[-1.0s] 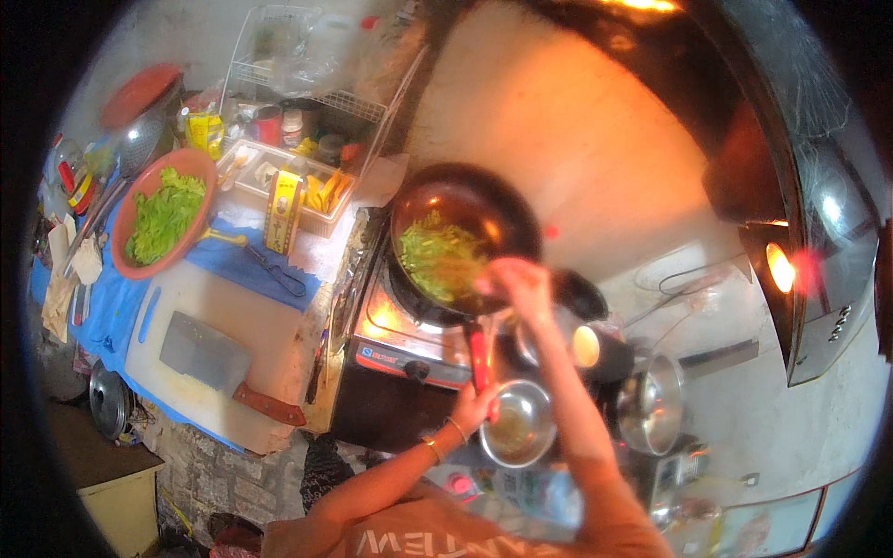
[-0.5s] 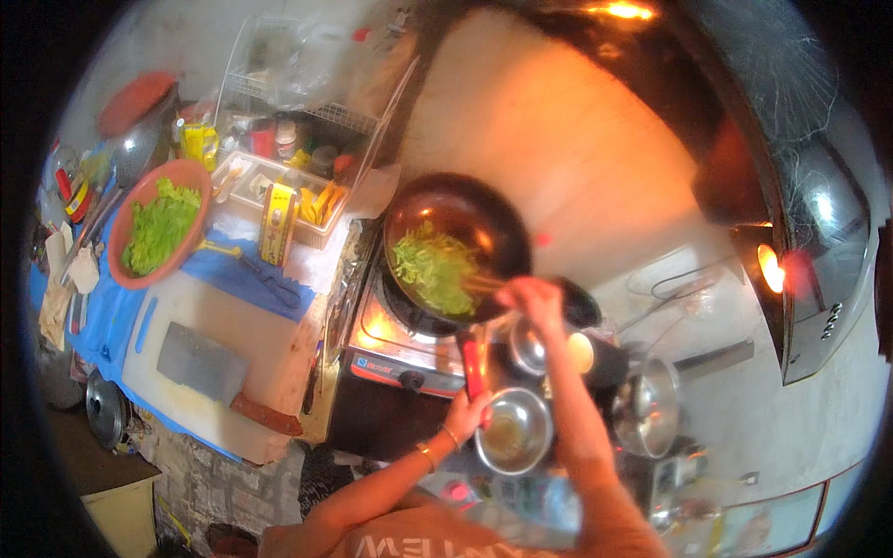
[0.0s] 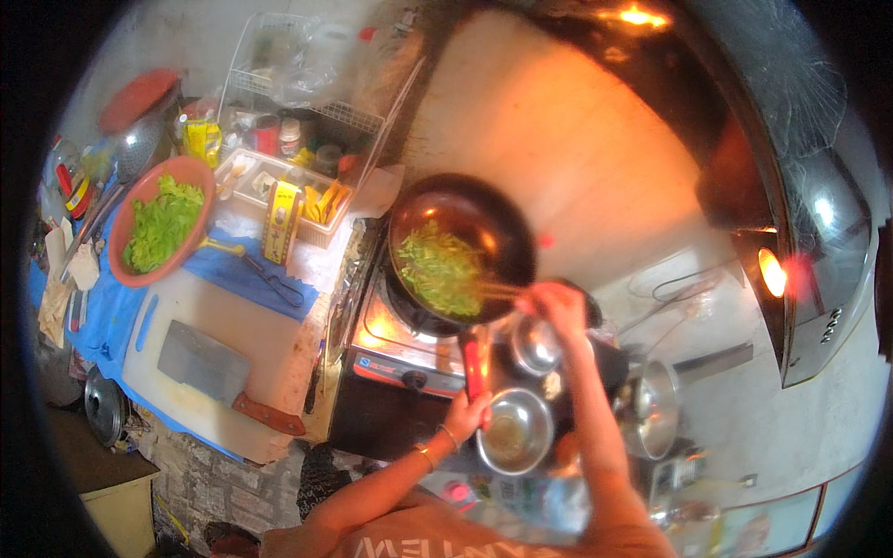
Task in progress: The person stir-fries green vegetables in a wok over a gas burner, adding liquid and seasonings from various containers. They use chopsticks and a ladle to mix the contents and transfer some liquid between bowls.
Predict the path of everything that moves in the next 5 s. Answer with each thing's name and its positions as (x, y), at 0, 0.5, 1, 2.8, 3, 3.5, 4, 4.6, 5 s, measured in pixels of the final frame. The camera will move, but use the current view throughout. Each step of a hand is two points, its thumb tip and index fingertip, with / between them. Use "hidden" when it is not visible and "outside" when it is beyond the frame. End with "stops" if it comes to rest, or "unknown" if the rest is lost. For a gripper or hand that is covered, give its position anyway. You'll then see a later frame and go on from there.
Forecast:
wooden chopsticks: (500, 292) (464, 288) (470, 299) (456, 254) (437, 269) (504, 289) (448, 261) (486, 278) (484, 267)
right hand: (541, 289)/(533, 290) (490, 276)/(483, 277) (487, 320)/(487, 310) (466, 253)/(469, 247) (454, 281)/(455, 272) (544, 289)/(536, 289) (479, 258)/(475, 258) (512, 282)/(508, 279) (498, 284)/(499, 279)

